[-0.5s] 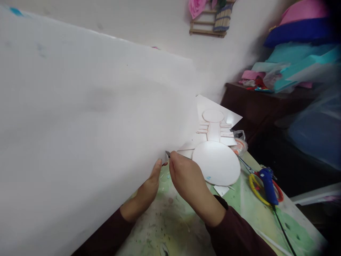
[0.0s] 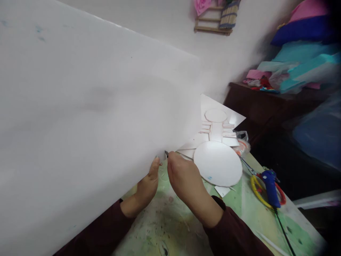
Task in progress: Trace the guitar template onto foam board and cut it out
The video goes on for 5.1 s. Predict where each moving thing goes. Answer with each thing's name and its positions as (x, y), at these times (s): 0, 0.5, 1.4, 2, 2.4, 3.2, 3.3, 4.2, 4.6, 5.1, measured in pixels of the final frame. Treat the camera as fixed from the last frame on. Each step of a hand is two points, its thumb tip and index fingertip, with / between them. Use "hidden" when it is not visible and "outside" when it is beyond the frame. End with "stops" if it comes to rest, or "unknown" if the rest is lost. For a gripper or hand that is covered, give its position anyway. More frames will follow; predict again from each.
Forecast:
white foam board with traced guitar outline: (88, 117) (59, 92) (158, 129) (147, 129) (152, 127) (149, 129) (144, 126) (150, 108) (142, 113) (136, 109)
green utility knife: (168, 155) (178, 186) (178, 186) (178, 186) (181, 183) (176, 191) (176, 186) (192, 169) (193, 167) (195, 166)
left hand: (160, 162)/(156, 156) (123, 140)/(108, 133) (159, 156)/(158, 151) (157, 155)/(156, 153) (156, 156)/(157, 153) (163, 159)/(161, 154) (154, 152)/(152, 145) (140, 139)/(138, 132) (142, 140)/(142, 135) (143, 144)/(145, 139)

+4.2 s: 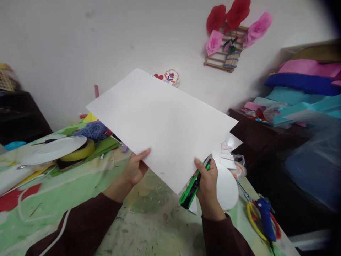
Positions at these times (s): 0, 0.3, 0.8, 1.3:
white foam board with traced guitar outline: (163, 122) (155, 125) (150, 121) (149, 127)
left hand: (149, 148)/(147, 142) (151, 149)/(150, 145) (153, 154)/(154, 149) (160, 159)/(159, 153)

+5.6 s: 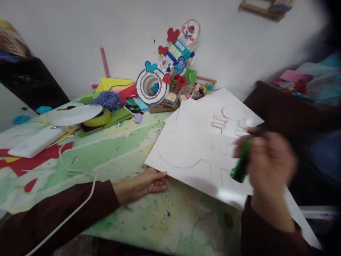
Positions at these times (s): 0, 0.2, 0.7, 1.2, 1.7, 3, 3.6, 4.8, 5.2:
white foam board with traced guitar outline: (218, 165) (220, 166) (206, 171) stops
green utility knife: (242, 160) (182, 159) (171, 176) (167, 173) (165, 171) (168, 174) (175, 178) (170, 182) (171, 182)
left hand: (169, 174)/(168, 176) (166, 173)/(159, 183) (175, 161)/(178, 151) (174, 162)/(177, 150) (173, 161)/(177, 150) (174, 163)/(177, 150) (174, 163)/(179, 150) (174, 167)/(181, 156) (174, 168)/(181, 156)
right hand: (251, 143)/(235, 134) (182, 160)/(184, 166) (178, 177)/(177, 179) (177, 176)/(173, 177) (174, 174)/(170, 174) (175, 175)/(175, 177) (178, 181)/(182, 184) (174, 183)/(178, 188) (177, 182)/(179, 187)

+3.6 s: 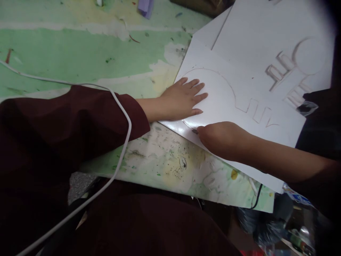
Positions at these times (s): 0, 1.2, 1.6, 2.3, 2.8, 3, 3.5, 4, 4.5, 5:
green utility knife: (196, 132) (193, 135) (193, 135) (194, 135) (191, 135) (190, 134) (194, 136) (197, 139) (200, 140) (213, 152)
left hand: (201, 113)/(210, 96) (200, 118)/(211, 105) stops
right hand: (203, 137)/(203, 139) (201, 138)/(201, 143) (203, 138)/(202, 143) (207, 140)/(206, 145) (204, 141)/(203, 145) (206, 142)/(201, 145) (207, 142)/(205, 145) (209, 146)/(209, 150) (210, 147)/(209, 151) (223, 158)/(219, 159)

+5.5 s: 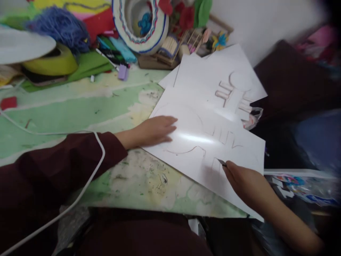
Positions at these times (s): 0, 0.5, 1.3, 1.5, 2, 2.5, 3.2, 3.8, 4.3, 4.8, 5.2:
white foam board with traced guitar outline: (210, 146) (213, 137) (219, 140) (225, 146) (253, 146) hidden (194, 110) (195, 106) (196, 103) (207, 82) (210, 82)
green utility knife: (224, 164) (228, 186) (205, 195) (203, 196) (216, 187) (227, 167) (211, 151) (201, 143) (194, 141) (175, 139) (173, 138)
left hand: (171, 141)/(176, 130) (164, 143)/(178, 140) (175, 110)/(170, 96) (174, 107)/(173, 98) (183, 144)/(195, 129) (186, 78)/(181, 83) (174, 141)/(173, 131) (170, 135)/(170, 131) (167, 133)/(165, 135) (167, 137)/(164, 139) (166, 138)/(163, 140)
right hand: (223, 169)/(228, 175) (229, 193)/(227, 199) (214, 168)/(202, 173) (219, 168)/(207, 169) (229, 167)/(215, 163) (245, 148)/(223, 150) (219, 135)/(219, 134) (199, 139)/(200, 130) (193, 143)/(190, 139) (177, 145)/(177, 148) (178, 147)/(176, 149)

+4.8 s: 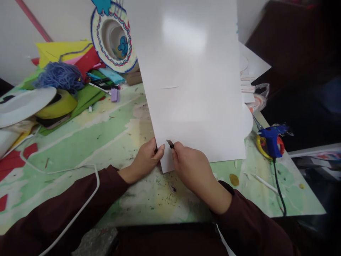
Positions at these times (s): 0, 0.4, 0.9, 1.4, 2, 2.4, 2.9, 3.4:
white foam board with traced guitar outline: (189, 78) (192, 78) (189, 82) (192, 82) (179, 91) (178, 101) (181, 84) (177, 100)
green utility knife: (172, 145) (170, 144) (171, 148) (173, 151) (183, 156) (178, 149) (165, 140) (183, 157)
left hand: (164, 145)/(162, 147) (163, 146)/(161, 148) (164, 147)/(163, 149) (164, 146)/(163, 148) (152, 130)/(155, 132) (159, 139)/(156, 120) stops
right hand: (175, 151)/(176, 154) (177, 153)/(176, 155) (180, 158)/(176, 158) (183, 162)/(179, 162) (183, 160)/(186, 164) (178, 152)/(181, 157) (168, 145)/(170, 147) (175, 143)/(177, 147)

